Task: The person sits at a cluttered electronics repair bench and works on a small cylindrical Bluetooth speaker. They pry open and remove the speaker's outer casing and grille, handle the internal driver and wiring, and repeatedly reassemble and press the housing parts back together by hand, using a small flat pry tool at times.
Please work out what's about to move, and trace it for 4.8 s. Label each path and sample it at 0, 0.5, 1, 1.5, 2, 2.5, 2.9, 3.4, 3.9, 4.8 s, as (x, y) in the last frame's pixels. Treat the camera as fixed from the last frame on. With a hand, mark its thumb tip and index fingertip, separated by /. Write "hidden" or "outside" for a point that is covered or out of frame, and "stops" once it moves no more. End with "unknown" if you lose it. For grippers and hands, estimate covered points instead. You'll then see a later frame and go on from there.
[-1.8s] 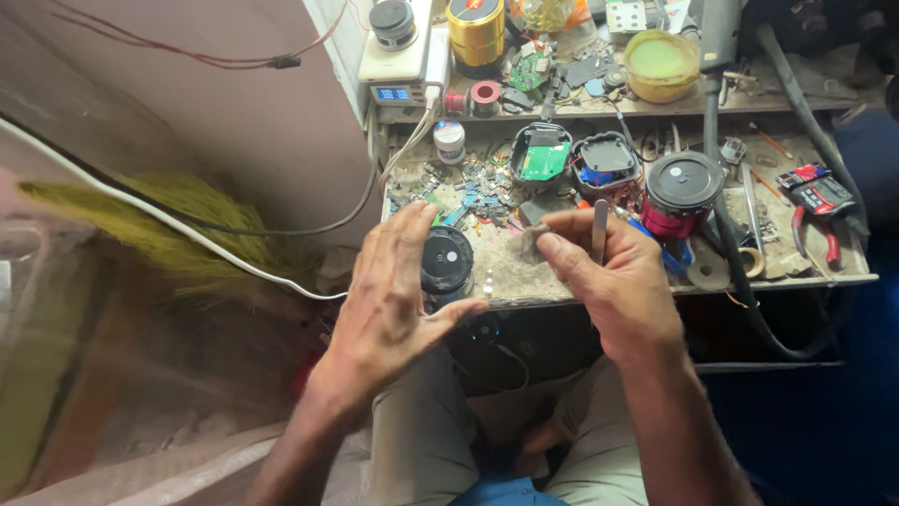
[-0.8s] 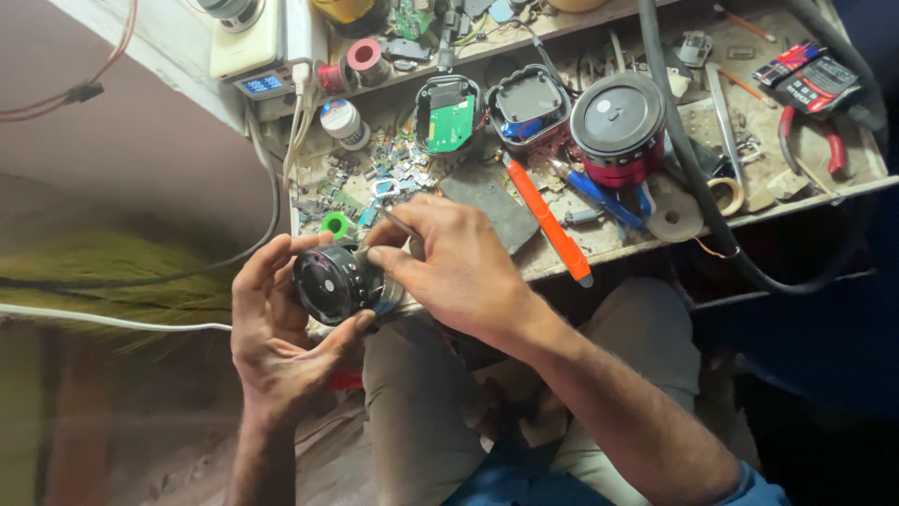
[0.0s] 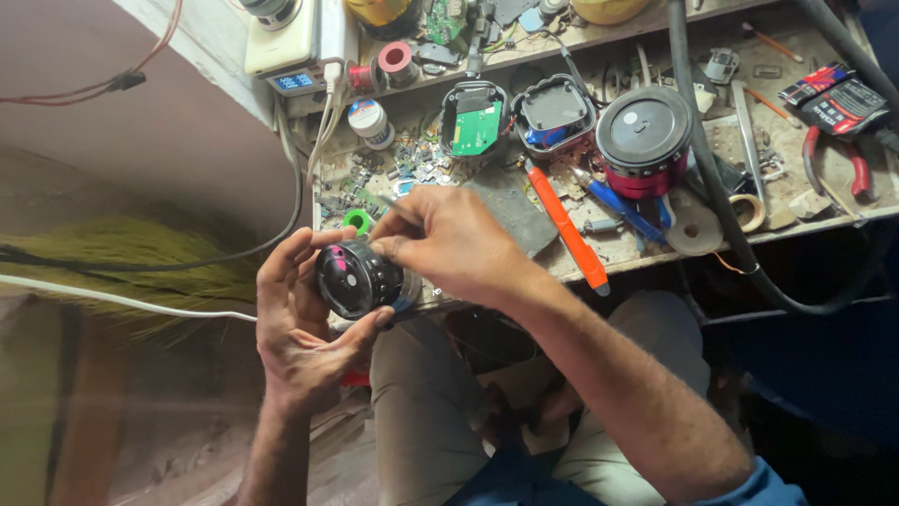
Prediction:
black round speaker base: (353, 278) (355, 277) (354, 278) (355, 277) (353, 276) (356, 277) (357, 276) (363, 272) (374, 272) (356, 272)
silver cylindrical speaker casing: (405, 290) (405, 287) (406, 285) (405, 282) (405, 282) (407, 283) (408, 282) (407, 280) (408, 282) (393, 272)
metal tweezers: (400, 212) (436, 171) (470, 204) (440, 213) (444, 215) (434, 219) (433, 221) (482, 197) (502, 201) (492, 201)
left hand: (391, 314)/(303, 226) (395, 312)/(308, 226) (395, 313)/(303, 224) (396, 317)/(301, 226) (396, 317)/(301, 226) (397, 314)/(307, 225) (398, 314)/(308, 225) (398, 305)/(352, 220) (401, 309)/(378, 221) (401, 292)/(353, 218)
right hand: (383, 248)/(380, 239) (405, 198)/(397, 190) (455, 150)/(413, 169) (437, 221)/(425, 204) (428, 215)/(423, 212) (420, 226)/(425, 215) (417, 222)/(415, 221) (470, 192)/(464, 187) (496, 199)/(492, 188) (477, 221)/(466, 196)

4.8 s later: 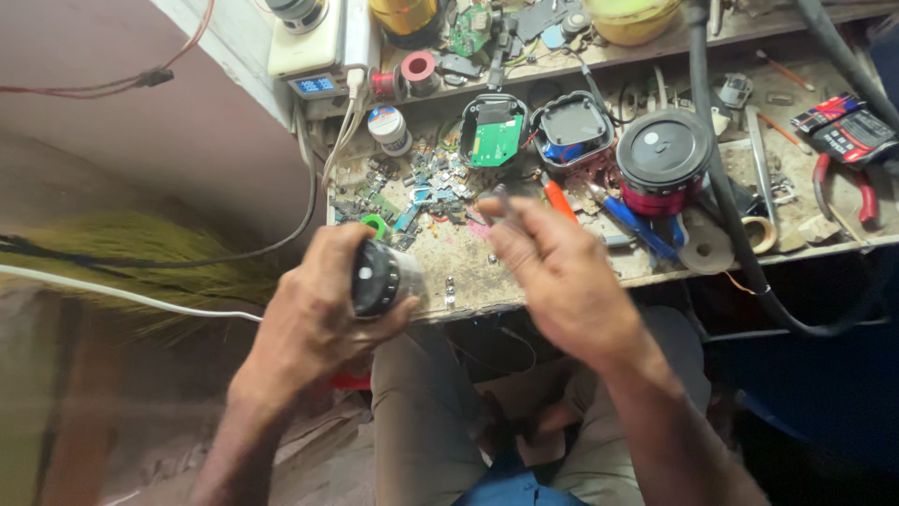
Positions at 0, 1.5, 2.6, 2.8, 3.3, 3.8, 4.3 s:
black round speaker base: (371, 280) (380, 347) (375, 349) (381, 346) (400, 326) (400, 289) (390, 303)
silver cylindrical speaker casing: (406, 281) (430, 338) (427, 343) (430, 341) (442, 327) (436, 324) (439, 333)
metal tweezers: (508, 215) hidden hidden hidden hidden (459, 382) (449, 395)
left hand: (412, 301)/(369, 226) (398, 390)/(371, 276) (399, 378)/(353, 280) (404, 371)/(368, 286) (420, 392)/(384, 231) (415, 393)/(396, 243) (399, 369)/(373, 254)
right hand: (493, 234)/(482, 208) (440, 388)/(431, 282) (434, 387)/(434, 292) (433, 384)/(435, 294) (435, 368)/(440, 275) (485, 312)/(422, 298) (484, 288)/(418, 319)

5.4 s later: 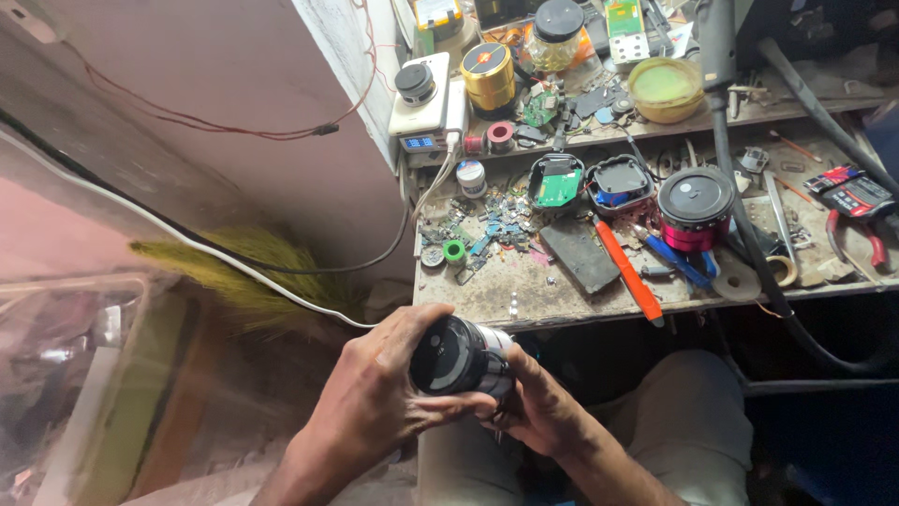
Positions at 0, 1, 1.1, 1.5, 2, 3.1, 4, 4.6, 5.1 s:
black round speaker base: (447, 356) (463, 347) (457, 341) (452, 335) (443, 324) (447, 307) (459, 276) (457, 265) (459, 262)
silver cylindrical speaker casing: (490, 365) (500, 361) (498, 359) (497, 354) (489, 351) (484, 330) (474, 311) stops
metal tweezers: (500, 426) (497, 436) (497, 436) (498, 432) (498, 430) (511, 385) (606, 332) (550, 292) (539, 261)
left hand: (487, 406)/(446, 305) (491, 411)/(478, 291) (471, 396)/(478, 285) (463, 390)/(480, 290) (465, 393)/(480, 289) (443, 353)/(468, 272) (477, 311)/(473, 250) (477, 295)/(468, 244) (476, 293)/(467, 242)
right hand: (520, 349)/(468, 357) (526, 328)/(468, 357) (527, 324)/(468, 357) (530, 319)/(463, 357) (533, 318)/(459, 351) (524, 313)/(482, 344) (578, 302)/(542, 309) (519, 297)/(517, 289) (507, 272)/(511, 273)

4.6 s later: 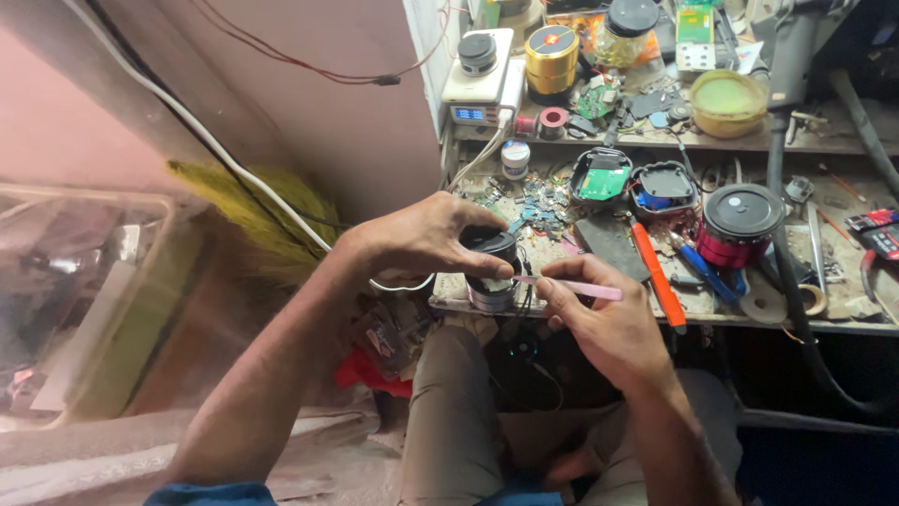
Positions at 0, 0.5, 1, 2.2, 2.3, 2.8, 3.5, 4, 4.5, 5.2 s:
black round speaker base: (487, 245) (489, 242) (489, 242) (492, 272) (491, 273) (519, 305) (509, 244) (510, 250) (481, 241) (476, 237)
silver cylindrical speaker casing: (490, 291) (485, 289) (479, 290) (505, 295) (503, 295) (546, 324) (561, 251) (551, 243) (514, 253) (511, 250)
metal tweezers: (573, 287) (566, 255) (612, 251) (656, 270) (696, 268) (549, 388) (604, 303) (601, 296) (573, 234) (698, 224)
small grey scrap of tape: hidden (523, 271) (525, 276) (575, 275) stops
left hand: (505, 276)/(499, 226) (504, 274)/(498, 225) (504, 270)/(500, 223) (499, 313)/(502, 233) (496, 315)/(499, 234) (533, 361)/(537, 254) (534, 273)/(537, 205) (544, 265)/(512, 212) (514, 249)/(483, 213) (505, 236)/(486, 221)
right hand: (542, 286)/(540, 278) (533, 260)/(535, 262) (593, 251)/(593, 253) (641, 274)/(639, 262) (662, 257)/(650, 265) (586, 332)/(528, 310) (596, 222)/(570, 251) (574, 245)/(568, 241) (542, 240)/(540, 244) (695, 187)/(660, 203)

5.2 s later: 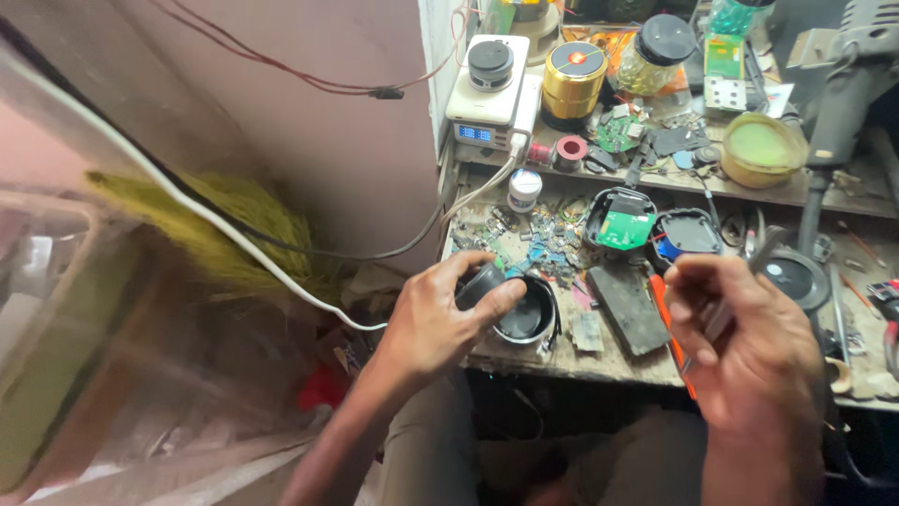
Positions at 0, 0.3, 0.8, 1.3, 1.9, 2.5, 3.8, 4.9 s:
black round speaker base: (478, 285) (469, 297) (464, 303) (469, 300) (476, 308) (479, 322) (488, 323) (500, 342)
metal tweezers: (733, 298) (628, 303) (578, 324) (578, 316) (613, 325) (619, 309) (635, 295) (577, 297)
left hand: (514, 291)/(487, 263) (500, 297)/(483, 270) (495, 300)/(480, 267) (501, 301)/(485, 258) (516, 317)/(498, 272) (507, 356)/(497, 281) (516, 339)/(494, 280) (529, 359)/(505, 290)
right hand: (736, 259)/(687, 266) (640, 281)/(591, 296) (550, 342)/(543, 318) (548, 333)/(539, 312) (593, 341)/(584, 314) (603, 323)/(593, 307) (607, 298)/(595, 298) (542, 309)/(574, 323)

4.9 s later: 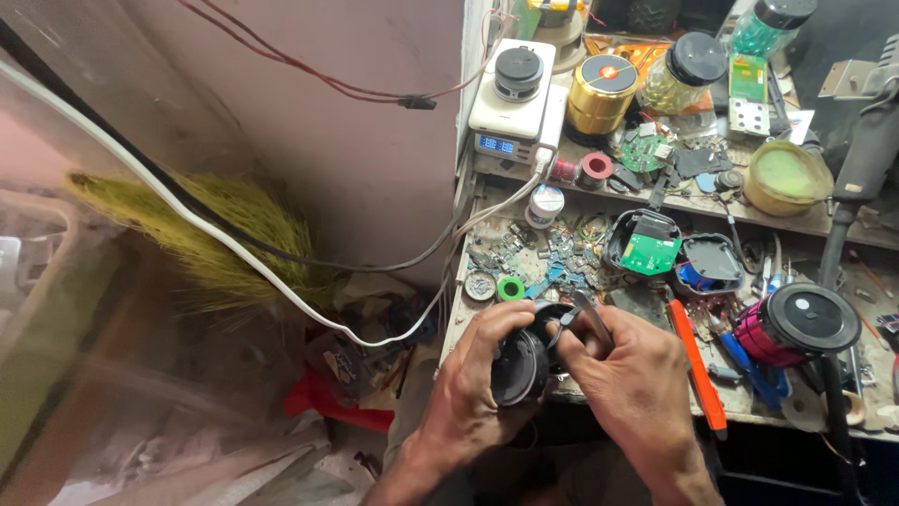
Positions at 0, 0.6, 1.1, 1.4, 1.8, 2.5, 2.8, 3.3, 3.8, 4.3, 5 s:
black round speaker base: (517, 368) (524, 379) (529, 383) (530, 382) (526, 380) (503, 374) (486, 339) (416, 340) (401, 335) (413, 336) (400, 338)
silver cylindrical speaker casing: (558, 330) (561, 332) (566, 333) (564, 333) (569, 336) (569, 357) (567, 358) (560, 363) (572, 324) (597, 287) (563, 323)
metal tweezers: (593, 320) (571, 357) (574, 357) (586, 361) (595, 347) (643, 334) (634, 324) (617, 373) (631, 358) (663, 288) (614, 314)
round speaker driver: (551, 335) (554, 336) (558, 337) (560, 336) (565, 340) (581, 330) (555, 330) (498, 329) (480, 323) (489, 321) (481, 322)
left hand: (545, 386)/(526, 316) (549, 388)/(536, 324) (544, 393)/(540, 332) (540, 395)/(540, 332) (541, 401)/(533, 331) (544, 380)/(511, 316) (545, 358)/(502, 291) (485, 358)/(433, 284) (464, 353)/(416, 281) (478, 349)/(427, 278) (471, 352)/(414, 279)
right hand: (557, 332)/(588, 347) (560, 362)/(582, 335) (563, 368)/(582, 336) (566, 365)/(587, 331) (557, 363)/(595, 338) (586, 351)/(599, 324) (570, 352)/(577, 319) (590, 361)/(598, 348) (608, 343)/(622, 337) (605, 279)/(624, 282) (596, 312)/(601, 312)

